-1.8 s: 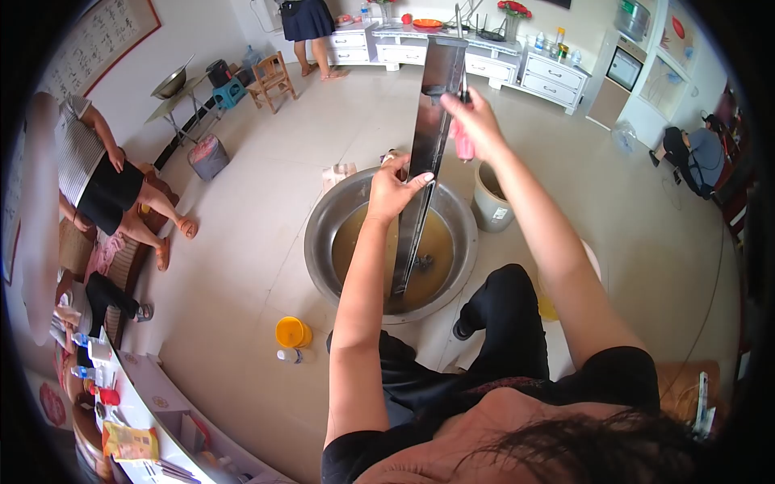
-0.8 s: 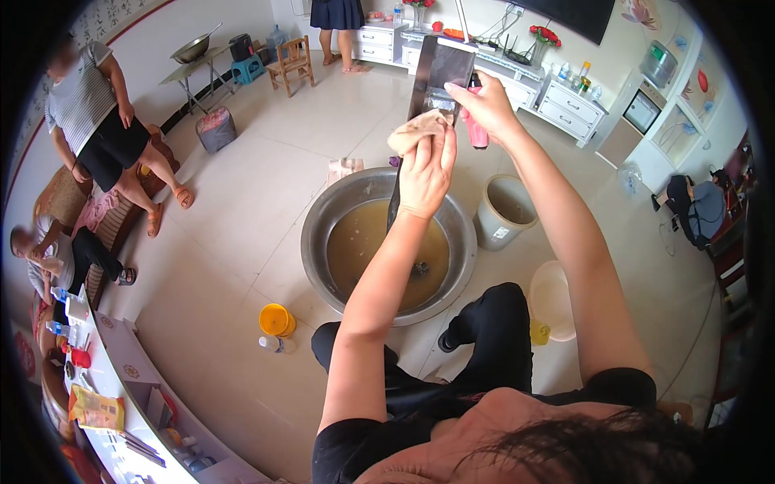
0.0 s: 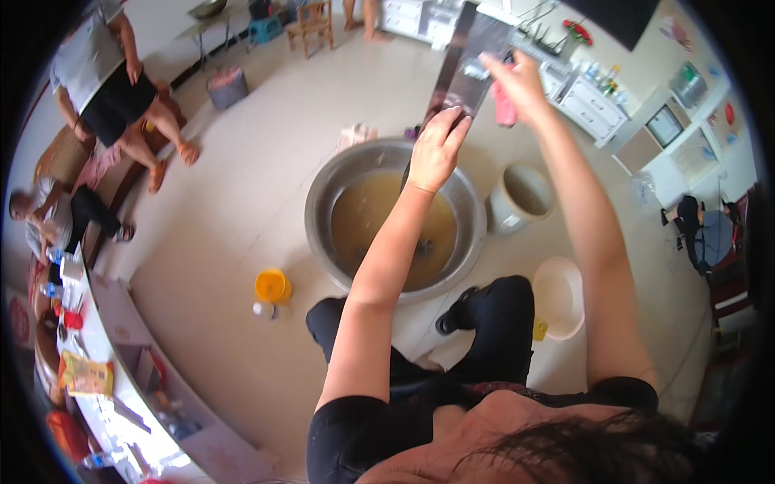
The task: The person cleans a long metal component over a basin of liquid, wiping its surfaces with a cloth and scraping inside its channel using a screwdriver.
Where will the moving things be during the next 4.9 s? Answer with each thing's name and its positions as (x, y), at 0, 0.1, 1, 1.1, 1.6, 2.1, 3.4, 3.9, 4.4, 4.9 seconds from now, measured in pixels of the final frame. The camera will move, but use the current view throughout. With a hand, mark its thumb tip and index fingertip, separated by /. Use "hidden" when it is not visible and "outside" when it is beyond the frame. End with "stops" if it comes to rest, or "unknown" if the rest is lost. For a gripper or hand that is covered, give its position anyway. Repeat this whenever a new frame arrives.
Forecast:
long metal channel tray: (446, 106) (448, 131) (421, 128) (421, 127) (399, 144) (428, 135) (437, 141) (433, 130) (429, 123) (427, 92)
beige cloth: (451, 115) (420, 142) (392, 253) (405, 227) (431, 70) (414, 171) (428, 117) (406, 128) (412, 126) (397, 165)
red-handled screwdriver: (506, 73) (506, 79) (485, 73) (486, 73) (476, 56) (491, 61) (485, 68) (472, 67) (466, 65) (487, 33)
left hand: (455, 136)/(469, 120) (428, 160)/(433, 143) (396, 249)/(394, 248) (405, 221)/(408, 220) (441, 77)/(438, 70) (413, 170)/(412, 165) (425, 116)/(424, 113) (397, 126)/(396, 132) (410, 128)/(410, 122) (430, 101)/(429, 95)
right hand: (481, 57)/(489, 58) (485, 55)/(495, 56) (463, 43)/(470, 43) (466, 45)/(470, 46) (448, 46)/(450, 45) (469, 50)/(472, 54) (463, 55)/(463, 60) (448, 56)/(450, 66) (443, 55)/(441, 60) (455, 21)/(456, 18)

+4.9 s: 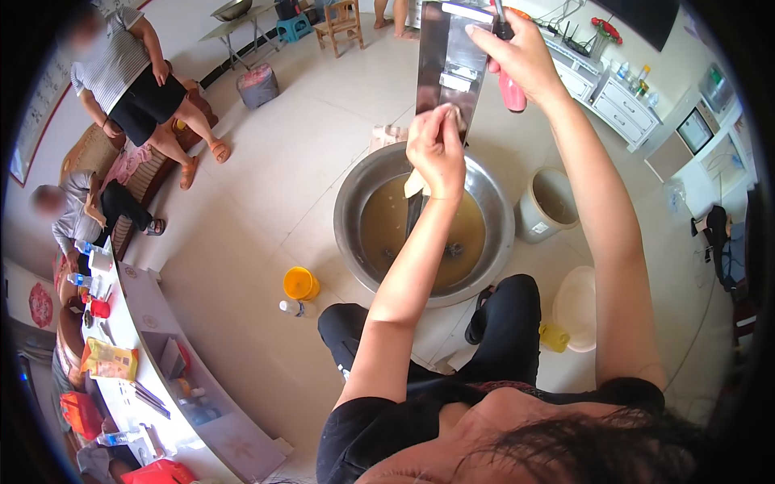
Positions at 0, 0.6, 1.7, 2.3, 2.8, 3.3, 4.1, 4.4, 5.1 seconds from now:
long metal channel tray: (446, 106) (450, 72) (446, 166) (466, 208) (494, 222) (507, 240) (575, 256) (590, 267) (533, 221)
beige cloth: (418, 179) (466, 116) (440, 208) (431, 250) (431, 261) (436, 251) (460, 215) (458, 211) (410, 205)
red-handled screwdriver: (505, 42) (507, 46) (533, 96) (592, 144) (546, 227) (568, 254) (640, 332) (652, 343) (607, 291)
left hand: (451, 114)/(449, 107) (442, 96)/(444, 86) (456, 207)/(449, 201) (452, 243)/(449, 240) (451, 258)/(451, 256) (462, 249)/(460, 247) (498, 223)/(499, 214) (502, 221)/(502, 211) (460, 211)/(457, 200)
right hand: (470, 30)/(473, 27) (478, 36)/(483, 41) (509, 52)/(517, 54) (585, 99)/(591, 101) (551, 186)/(553, 182) (565, 235)/(566, 226) (659, 313)/(647, 295) (669, 322)/(661, 308) (615, 266)/(621, 273)

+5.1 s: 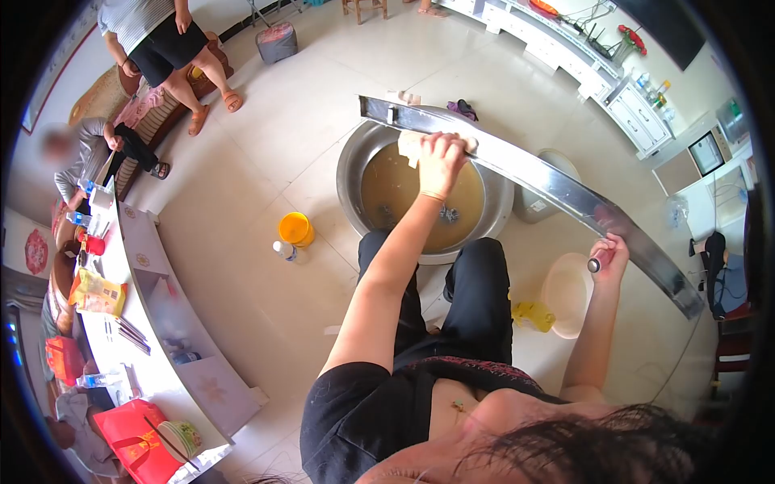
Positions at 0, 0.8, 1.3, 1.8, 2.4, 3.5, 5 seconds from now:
long metal channel tray: (533, 175) (475, 170) (438, 177) (428, 163) (426, 157) stops
beige cloth: (418, 145) (392, 167) (386, 162) (389, 151) stops
red-handled screwdriver: (601, 258) (533, 214) (506, 233) (520, 249) (487, 206) (479, 194) (480, 188)
left hand: (464, 157)/(463, 145) (386, 148)/(380, 149) (372, 142)/(373, 144) (375, 131)/(382, 133) (377, 125)/(381, 128) (374, 126)/(382, 128) (370, 130)/(380, 131)
right hand: (610, 234)/(615, 242) (536, 199)/(537, 202) (510, 221)/(511, 225) (516, 248)/(514, 247) (499, 223)/(490, 207) (491, 204)/(491, 194) (486, 198)/(487, 187)

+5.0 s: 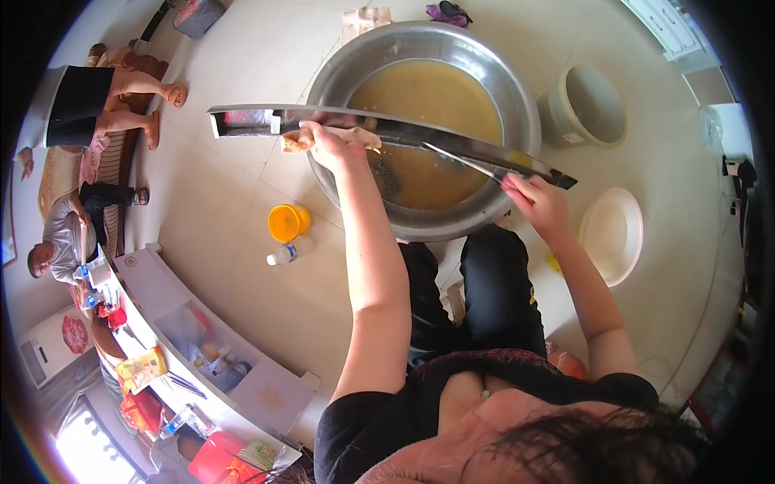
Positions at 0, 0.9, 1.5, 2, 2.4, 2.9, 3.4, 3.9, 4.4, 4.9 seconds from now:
long metal channel tray: (395, 131) (399, 132) (401, 142) (406, 139) (408, 139) (407, 150) (404, 153) (401, 152) (385, 158) (402, 156)
beige cloth: (339, 139) (329, 143) (333, 143) (343, 142) (331, 141) (342, 140) (341, 141) (344, 140) (334, 152) (319, 166)
red-handled screwdriver: (496, 175) (526, 189) (473, 185) (437, 174) (486, 199) (435, 178) (450, 184) (443, 199) (410, 177) (434, 193)
left hand: (303, 122)/(320, 115) (295, 120)/(293, 119) (304, 118)/(309, 117) (316, 113)/(316, 110) (313, 119)/(307, 112) (331, 118)/(325, 110) (327, 119)/(321, 112) (328, 119)/(322, 108) (293, 120)/(304, 116) (267, 157)/(271, 147)
right hand: (506, 190)/(507, 173) (540, 204)/(541, 189) (488, 199)/(488, 184) (450, 187)/(450, 170) (496, 208)/(497, 193) (448, 188)/(451, 174) (463, 196)/(465, 185) (448, 206)/(452, 189) (427, 189)/(428, 173) (447, 202)/(449, 190)

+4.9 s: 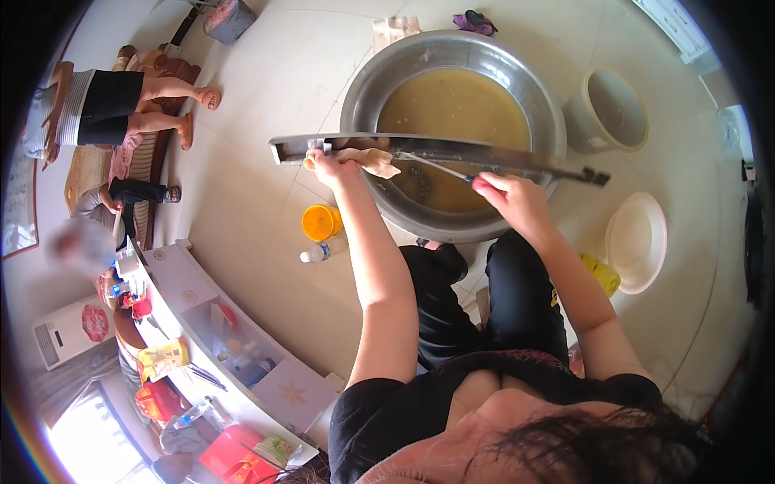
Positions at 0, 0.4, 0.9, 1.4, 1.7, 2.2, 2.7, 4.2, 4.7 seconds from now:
long metal channel tray: (438, 152) (437, 142) (433, 145) (432, 142) (431, 142) (428, 143) (428, 140) (422, 141) (448, 138)
beige cloth: (361, 160) (358, 162) (358, 163) (356, 163) (357, 161) (349, 164) (352, 161) (351, 163) (345, 167)
red-handled screwdriver: (471, 179) (485, 167) (477, 162) (475, 151) (455, 152) (525, 159) (494, 151) (506, 177) (566, 242)
left hand: (312, 149)/(315, 140) (309, 158)/(315, 148) (311, 158)/(314, 151) (307, 161)/(312, 152) (306, 158)/(310, 151) (298, 158)/(304, 147) (299, 158)/(306, 147) (297, 154)/(301, 142) (290, 160)/(299, 147)
right hand: (483, 187)/(484, 177) (494, 174)/(495, 164) (489, 167)/(488, 160) (486, 155)/(486, 149) (468, 159)/(469, 150) (534, 164)/(532, 155) (508, 161)/(508, 144) (519, 189)/(516, 175) (561, 244)/(559, 250)

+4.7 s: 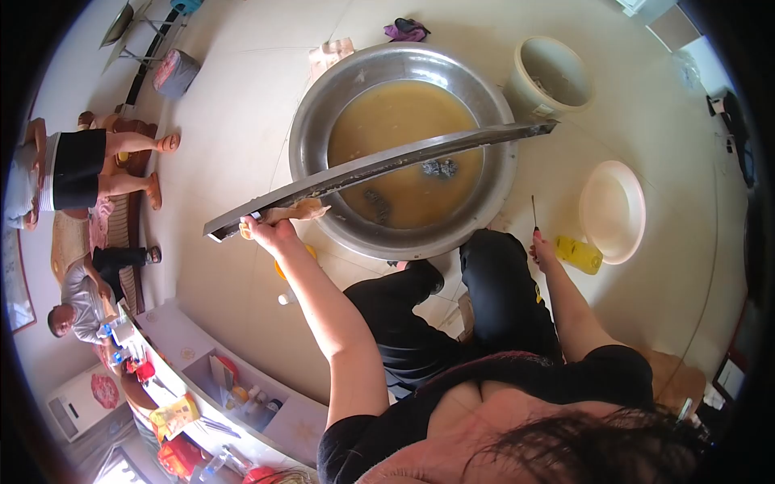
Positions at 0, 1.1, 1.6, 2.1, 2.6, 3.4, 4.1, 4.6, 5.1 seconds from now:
long metal channel tray: (387, 161) (382, 183) (375, 196) (369, 192) (360, 182) (367, 176) (371, 169) (373, 183) (367, 175)
beige cloth: (293, 213) (326, 207) (295, 211) (369, 197) (406, 196) (366, 196) (421, 160) (420, 205) (386, 184)
red-handled screwdriver: (536, 232) (504, 210) stops
left hand: (240, 217)/(246, 203) (264, 202)/(273, 191) (247, 217)/(258, 195) (238, 233)/(244, 216) (224, 246)/(228, 236) (241, 228)/(245, 218) (243, 226)/(247, 216) (234, 245)/(237, 243) (239, 236)/(242, 225)
right hand: (532, 235)/(532, 242) (344, 205)/(339, 200) (306, 231)/(296, 218) (380, 201)/(385, 195) (411, 195)/(414, 193) (368, 200)/(370, 187) (427, 155)/(425, 152) (423, 204)/(428, 197) (390, 191)/(393, 184)

